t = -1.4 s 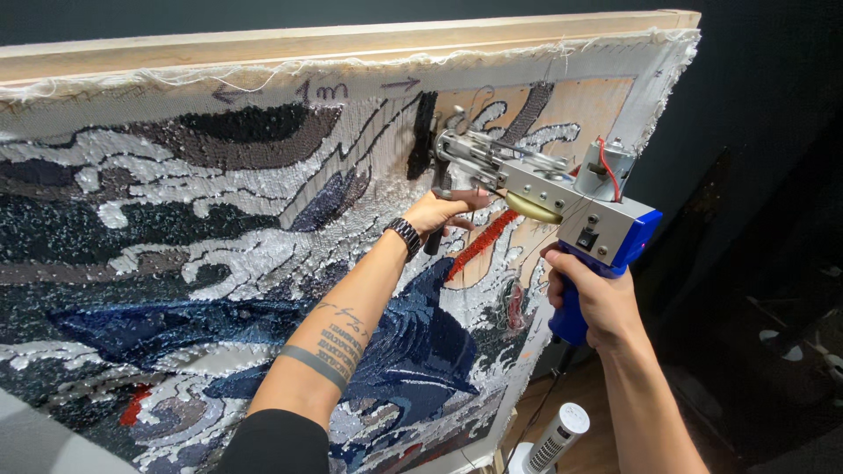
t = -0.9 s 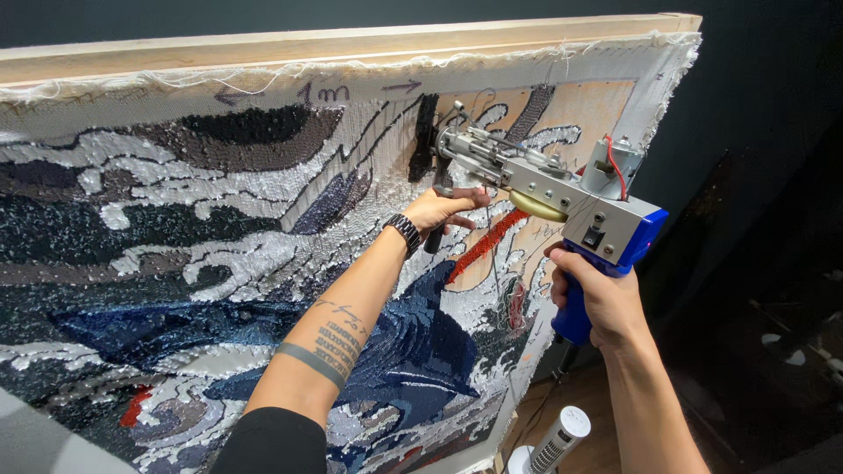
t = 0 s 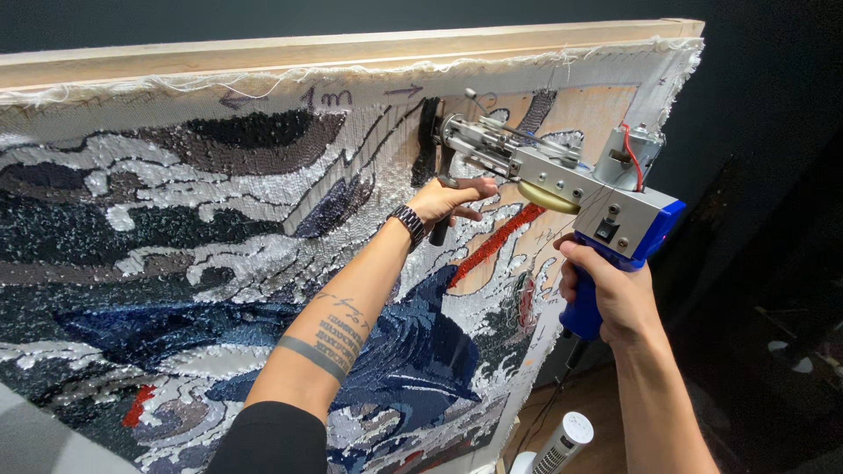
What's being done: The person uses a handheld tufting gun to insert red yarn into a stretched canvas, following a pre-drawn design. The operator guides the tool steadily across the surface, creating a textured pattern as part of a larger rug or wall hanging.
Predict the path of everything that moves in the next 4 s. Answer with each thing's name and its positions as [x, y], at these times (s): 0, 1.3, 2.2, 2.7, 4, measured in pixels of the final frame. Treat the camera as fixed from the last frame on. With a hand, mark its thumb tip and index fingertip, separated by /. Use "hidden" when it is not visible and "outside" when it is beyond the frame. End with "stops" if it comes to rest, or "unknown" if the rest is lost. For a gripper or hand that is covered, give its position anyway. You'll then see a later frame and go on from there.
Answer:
silver tufting gun with blue handle: [566, 186] [584, 179] [610, 223] [593, 251] [549, 231]
left hand: [490, 195]/[491, 180] [508, 189]/[506, 175] [519, 231]/[515, 226] [512, 265]/[503, 255] [489, 242]/[485, 236]
right hand: [561, 245]/[561, 244] [575, 234]/[578, 233] [614, 286]/[627, 283] [595, 308]/[602, 318] [547, 285]/[545, 286]

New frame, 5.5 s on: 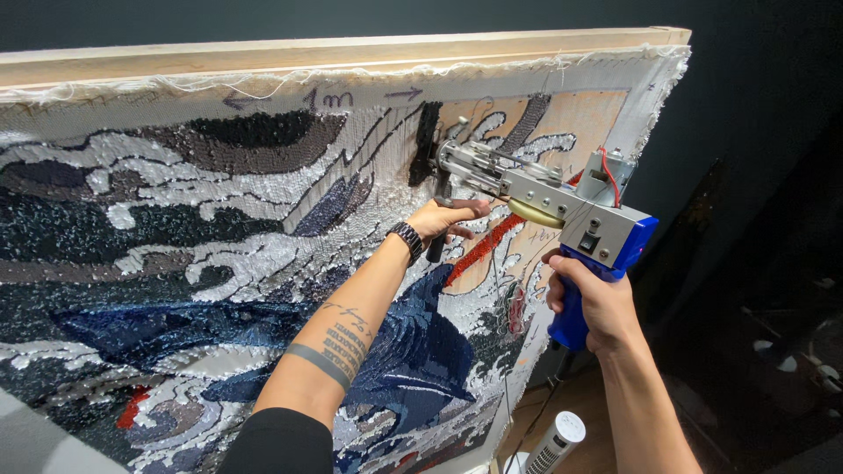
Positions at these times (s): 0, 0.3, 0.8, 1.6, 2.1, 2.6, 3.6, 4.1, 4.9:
silver tufting gun with blue handle: [552, 201] [555, 194] [560, 189] [568, 178] [575, 176] [587, 181] [584, 242] [569, 243] [537, 228]
left hand: [484, 214]/[484, 202] [485, 207]/[483, 194] [486, 200]/[488, 187] [492, 184]/[491, 171] [499, 182]/[495, 171] [506, 188]/[504, 182] [506, 253]/[497, 244] [498, 256]/[492, 251] [486, 239]/[479, 233]
right hand: [549, 257]/[545, 259] [551, 251]/[548, 251] [554, 246]/[554, 245] [562, 236]/[560, 234] [564, 233]/[564, 232] [579, 241]/[578, 237] [584, 295]/[591, 306] [570, 296]/[569, 297] [539, 283]/[537, 283]

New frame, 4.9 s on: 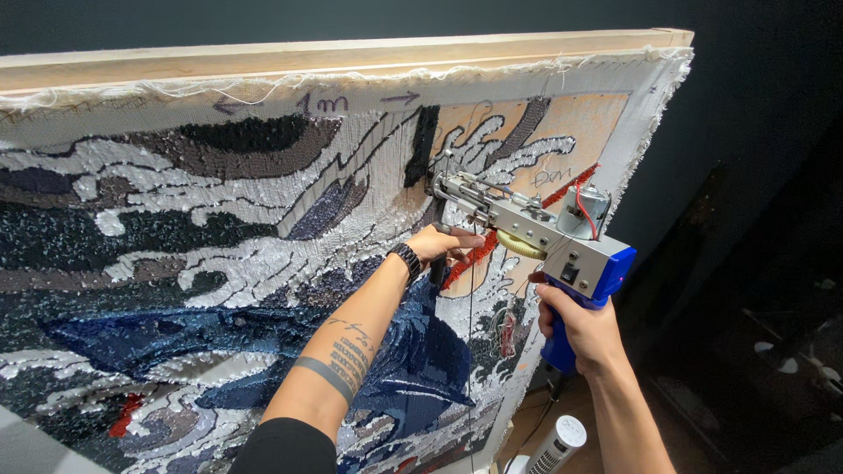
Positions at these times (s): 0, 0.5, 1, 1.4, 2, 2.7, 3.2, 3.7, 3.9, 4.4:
silver tufting gun with blue handle: [535, 232] [538, 227] [537, 223] [540, 215] [549, 205] [554, 196] [566, 184] [578, 187] [591, 196] [597, 236]
left hand: [483, 243]/[477, 237] [483, 235]/[481, 227] [482, 230]/[480, 219] [483, 219]/[480, 208] [481, 212]/[482, 198] [485, 199]/[485, 186] [491, 187]/[490, 172] [499, 194]/[498, 182] [508, 200]/[504, 191] [509, 241]/[506, 232]
right hand: [537, 289]/[534, 288] [540, 283]/[537, 282] [539, 280]/[536, 279] [541, 271]/[540, 271] [548, 262]/[548, 263] [553, 255]/[551, 252] [561, 246]/[558, 239] [571, 249]/[568, 239] [588, 263]/[580, 250] [598, 298]/[593, 290]

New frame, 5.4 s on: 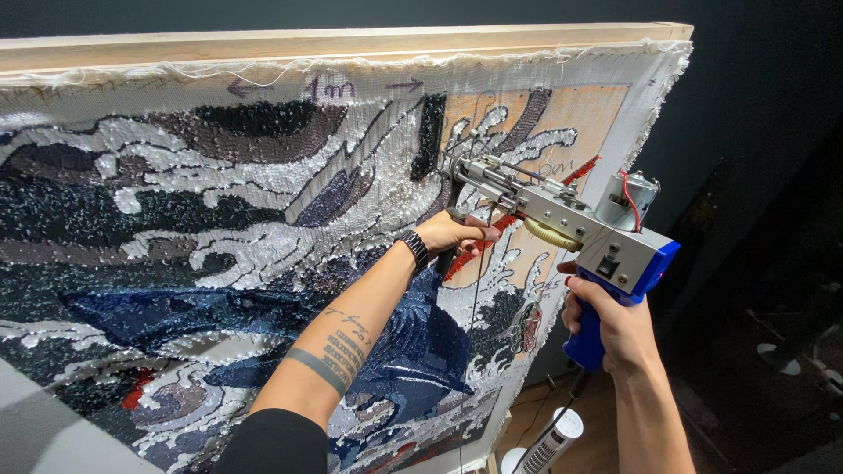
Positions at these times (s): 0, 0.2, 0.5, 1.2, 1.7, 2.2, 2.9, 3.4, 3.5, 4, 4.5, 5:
silver tufting gun with blue handle: [566, 222] [565, 221] [553, 209] [551, 191] [548, 189] [556, 182] [571, 169] [586, 176] [592, 176] [608, 197] [586, 219] [575, 215]
left hand: [498, 236]/[495, 229] [496, 235]/[491, 230] [489, 226]/[481, 221] [489, 206]/[486, 196] [483, 204]/[483, 189] [486, 195]/[484, 184] [490, 177]/[494, 164] [500, 192]/[506, 183] [508, 195]/[514, 180] [520, 209]/[520, 206] [506, 240]/[505, 231] [500, 240]/[500, 231]
right hand: [565, 279]/[569, 285] [564, 278]/[562, 280] [553, 262]/[548, 258] [549, 248]/[547, 246] [544, 247]/[542, 246] [549, 239]/[546, 238] [562, 225]/[557, 222] [581, 240]/[587, 241] [585, 240]/[589, 237] [608, 263]/[611, 252] [586, 274]/[589, 280] [573, 268]/[578, 269]

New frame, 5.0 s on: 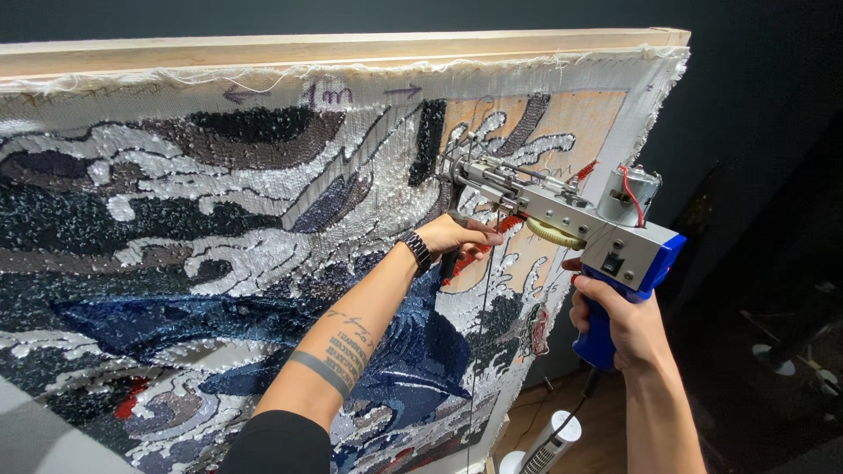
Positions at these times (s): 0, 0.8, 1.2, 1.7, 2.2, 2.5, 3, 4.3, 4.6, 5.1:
silver tufting gun with blue handle: [572, 219] [553, 202] [559, 194] [564, 186] [566, 180] [573, 173] [578, 172] [589, 233] [581, 230] [578, 228]
left hand: [497, 243]/[496, 234] [484, 218]/[489, 203] [494, 206]/[493, 192] [493, 197]/[495, 182] [495, 190]/[493, 176] [498, 183]/[497, 169] [508, 186]/[505, 173] [512, 243]/[511, 240] [509, 241]/[502, 235] [507, 240]/[501, 235]
right hand: [571, 272]/[576, 274] [550, 260]/[550, 259] [553, 246]/[550, 249] [558, 242]/[556, 239] [559, 235]/[554, 232] [565, 232]/[561, 228] [569, 231]/[572, 229] [597, 293]/[599, 275] [583, 283]/[586, 286] [582, 278]/[585, 282]

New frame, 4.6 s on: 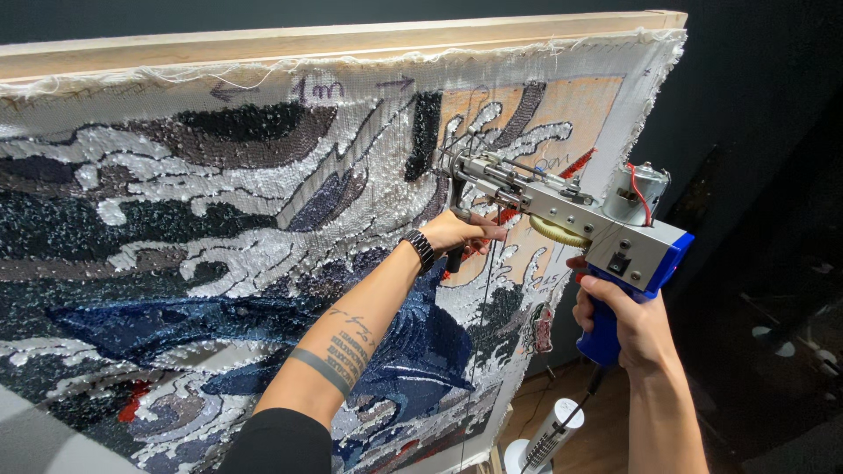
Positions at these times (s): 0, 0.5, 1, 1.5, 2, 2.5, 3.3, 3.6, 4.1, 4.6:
silver tufting gun with blue handle: [576, 220] [573, 218] [547, 202] [556, 190] [554, 183] [560, 175] [578, 161] [582, 161] [610, 188] [594, 218]
left hand: [504, 233]/[497, 227] [502, 232]/[496, 227] [489, 216]/[484, 212] [490, 199]/[490, 187] [484, 196]/[482, 184] [489, 188]/[486, 175] [494, 177]/[498, 161] [497, 180]/[498, 168] [518, 200]/[519, 189] [511, 235]/[508, 228]
right hand: [578, 273]/[581, 276] [577, 268]/[579, 273] [547, 258]/[546, 252] [552, 247]/[549, 245] [552, 243]/[546, 238] [556, 234]/[551, 230] [573, 224]/[570, 218] [574, 228]/[574, 219] [610, 259]/[610, 254] [599, 279]/[596, 270]

